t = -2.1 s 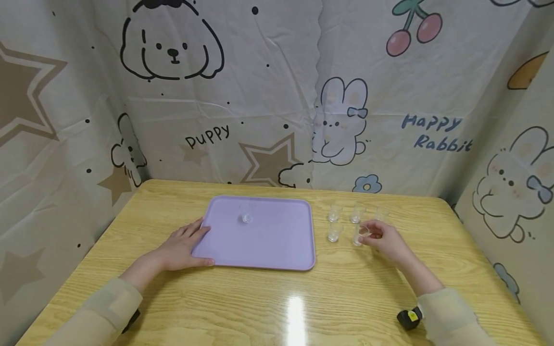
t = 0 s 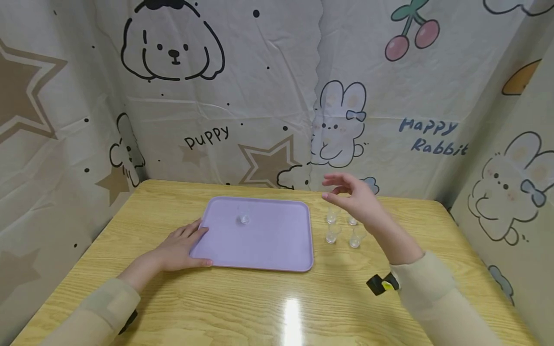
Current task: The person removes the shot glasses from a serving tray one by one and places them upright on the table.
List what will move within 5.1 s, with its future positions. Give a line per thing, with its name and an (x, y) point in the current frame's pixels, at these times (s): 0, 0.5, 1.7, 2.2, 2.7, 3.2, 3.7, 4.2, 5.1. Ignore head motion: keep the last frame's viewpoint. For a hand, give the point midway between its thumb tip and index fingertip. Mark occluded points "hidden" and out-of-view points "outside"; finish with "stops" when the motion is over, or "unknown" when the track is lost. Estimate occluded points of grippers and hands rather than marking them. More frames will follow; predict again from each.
clear shot glass: (244, 214) (244, 214) (244, 214) (244, 213) (245, 213) (260, 203) (282, 189) (325, 184) hidden
right hand: (321, 186) (291, 181) (249, 202) (245, 207) (246, 207) (258, 197) (282, 184) (322, 178) unknown

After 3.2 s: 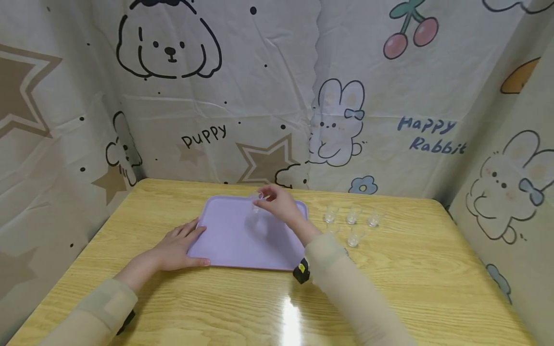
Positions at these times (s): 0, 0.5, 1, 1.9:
clear shot glass: (258, 202) (280, 188) (323, 183) hidden
right hand: (256, 196) (279, 183) (320, 177) unknown

